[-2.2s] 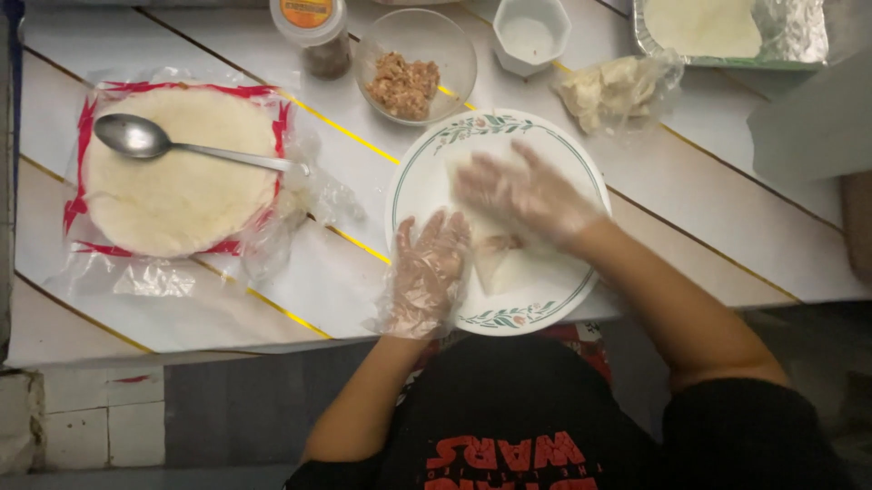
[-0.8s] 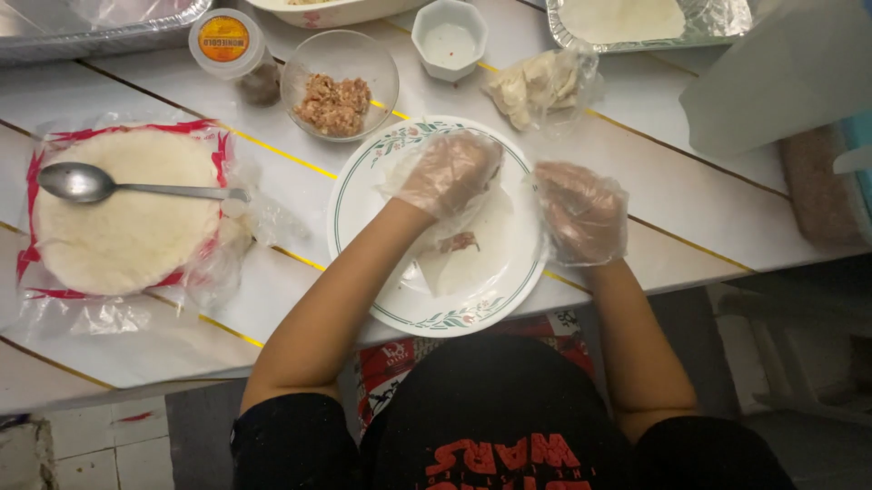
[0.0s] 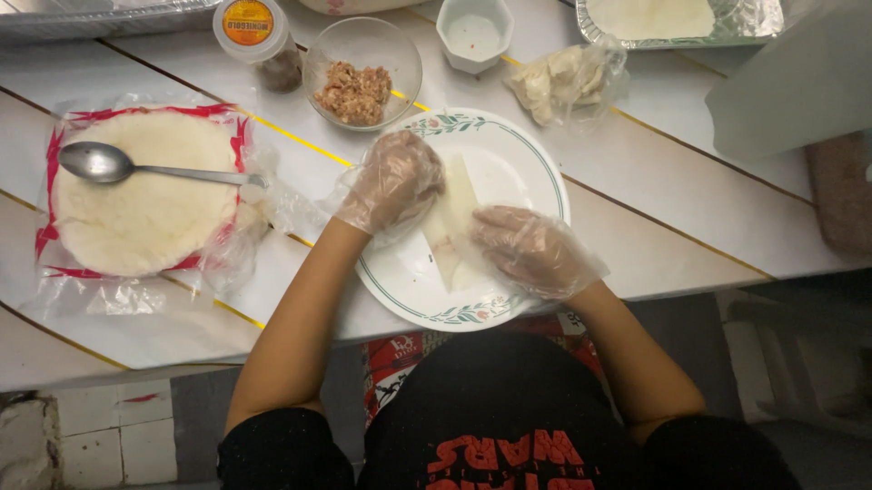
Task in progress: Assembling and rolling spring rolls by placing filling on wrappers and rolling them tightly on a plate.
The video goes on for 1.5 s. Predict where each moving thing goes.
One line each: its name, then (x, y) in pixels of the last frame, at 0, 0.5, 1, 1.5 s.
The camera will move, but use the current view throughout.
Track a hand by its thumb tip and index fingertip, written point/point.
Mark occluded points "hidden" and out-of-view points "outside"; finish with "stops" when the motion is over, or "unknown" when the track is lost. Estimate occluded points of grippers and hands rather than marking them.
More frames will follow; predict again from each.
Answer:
left hand: (406, 170)/(407, 160) (423, 187)/(416, 181) (415, 219)/(430, 213) (401, 235)/(422, 198)
right hand: (487, 252)/(471, 241) (485, 256)/(472, 214) (473, 261)/(454, 232) (465, 199)/(446, 158)

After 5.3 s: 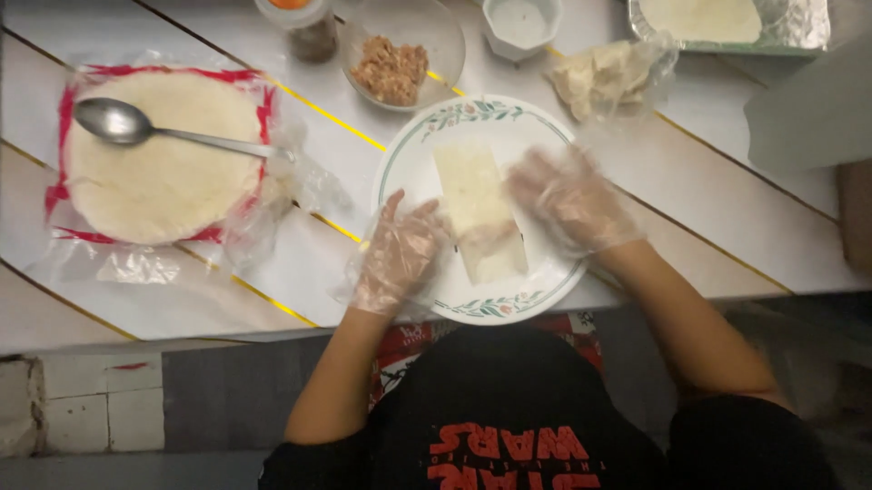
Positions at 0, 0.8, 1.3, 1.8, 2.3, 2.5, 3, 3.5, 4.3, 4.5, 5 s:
left hand: (408, 207)/(438, 205) (431, 210)/(450, 199) (443, 245)/(472, 228) (462, 257)/(479, 241) (465, 247)/(461, 245) (461, 241)/(454, 235) (477, 235)/(462, 237) (472, 230)/(461, 233) (483, 260)/(500, 236) (486, 258)/(506, 233) (478, 251)/(483, 243)
right hand: (559, 199)/(508, 192) (509, 232)/(481, 226) (507, 232)/(483, 230) (526, 232)/(502, 229) (524, 254)/(497, 239) (520, 242)/(503, 235) (498, 226)/(503, 220) (496, 223)/(509, 214) (504, 196)/(513, 175) (504, 205)/(504, 186) (508, 244)/(492, 232)

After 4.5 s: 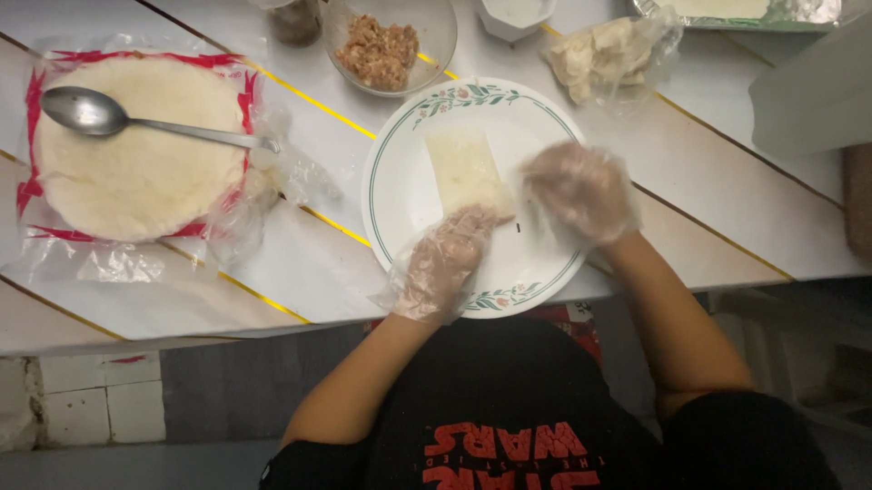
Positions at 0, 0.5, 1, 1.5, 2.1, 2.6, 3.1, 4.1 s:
spring roll (wrapper with meat filling): (473, 196) (470, 202) (468, 199) (465, 195) (463, 191) stops
left hand: (480, 246)/(499, 220) (471, 239)/(476, 231) (463, 219)/(452, 220) (451, 209)/(445, 214) (446, 211)/(439, 214) (454, 203)/(445, 209) (388, 171)/(387, 178) (457, 207)/(449, 212)
right hand: (497, 190)/(498, 171) (502, 231)/(485, 218) (482, 227)/(478, 218) (486, 230)/(475, 213) (477, 219)/(473, 210) (481, 202)/(478, 195) (494, 174)/(479, 160) (467, 205)/(469, 199)

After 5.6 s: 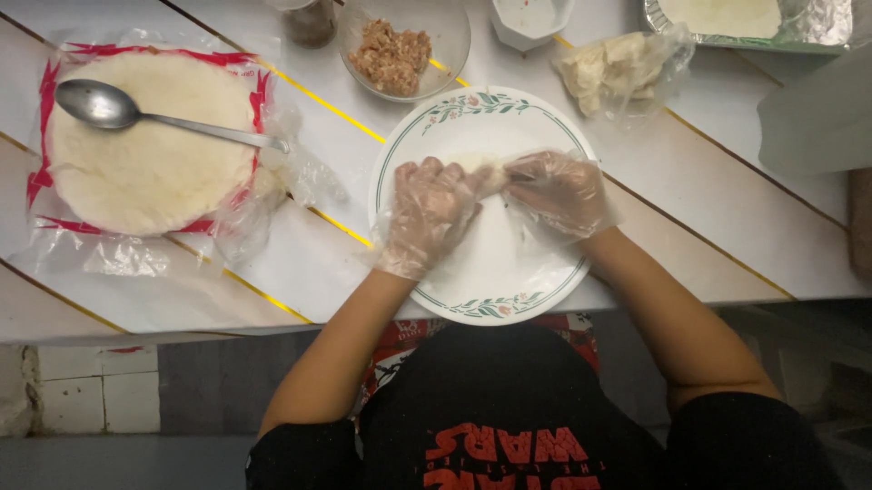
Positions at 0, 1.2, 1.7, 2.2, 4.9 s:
spring roll (wrapper with meat filling): (485, 174) (498, 179) (497, 175) (494, 178) (464, 173)
left hand: (475, 205)/(478, 193) (484, 199)/(493, 188) (490, 184)/(484, 181) (479, 179)/(470, 174) (413, 159)/(420, 157)
right hand: (568, 172)/(515, 157) (508, 182)/(511, 187) (510, 187)/(519, 160) (493, 186)/(505, 160) (479, 194)/(475, 175)

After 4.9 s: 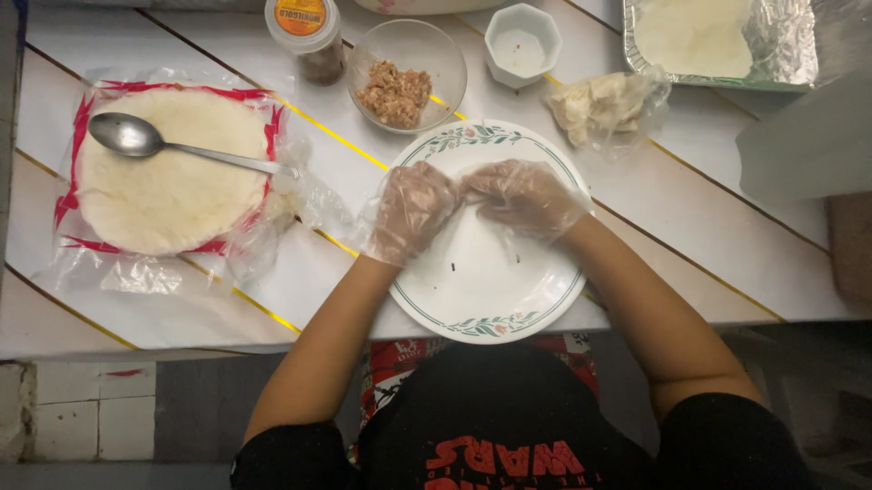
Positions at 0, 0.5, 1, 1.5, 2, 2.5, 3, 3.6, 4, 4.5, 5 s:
spring roll (wrapper with meat filling): (459, 191) (483, 191) (472, 194) (480, 178) (482, 176) (477, 145) outside outside outside stops
left hand: (412, 178)/(418, 176) (478, 206)/(479, 178) (486, 202)/(481, 177) (486, 200)/(474, 161) (474, 186)/(466, 162) (472, 153)/(468, 123) (320, 75)/(316, 35) (332, 80)/(331, 51) (326, 79)/(328, 52) (328, 91)/(330, 59) (321, 94)/(317, 62)
right hand: (474, 210)/(470, 192) (494, 197)/(487, 170) (485, 199)/(484, 178) (502, 181)/(501, 159) (497, 183)/(498, 158) (514, 156)/(507, 131) outside outside outside outside outside

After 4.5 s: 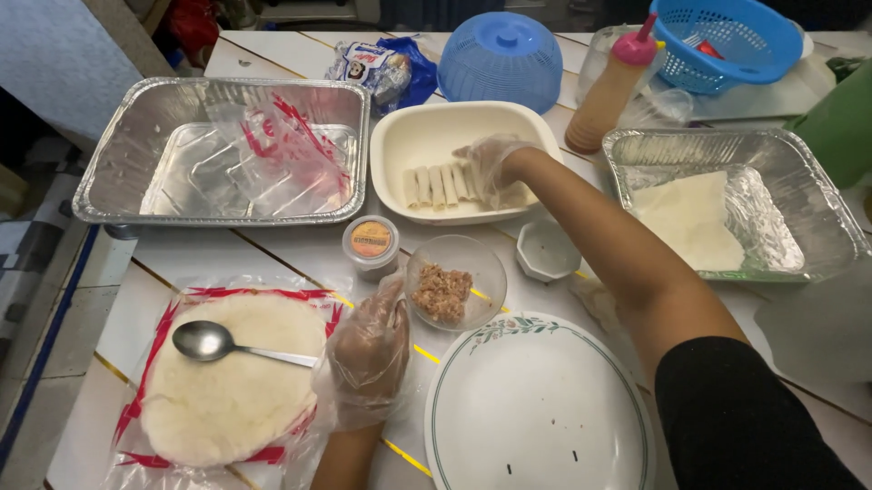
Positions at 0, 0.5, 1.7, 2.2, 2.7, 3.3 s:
left hand: (390, 305)/(395, 283) (382, 307)/(382, 283) (399, 301)/(386, 300) (409, 309)/(409, 300) (274, 350)/(293, 333) (292, 364)/(295, 344)
right hand: (489, 197)/(452, 149) (501, 150)/(473, 132) (484, 198)/(473, 175) (510, 159)/(494, 129) (792, 312)/(771, 273) (685, 234)/(686, 233)

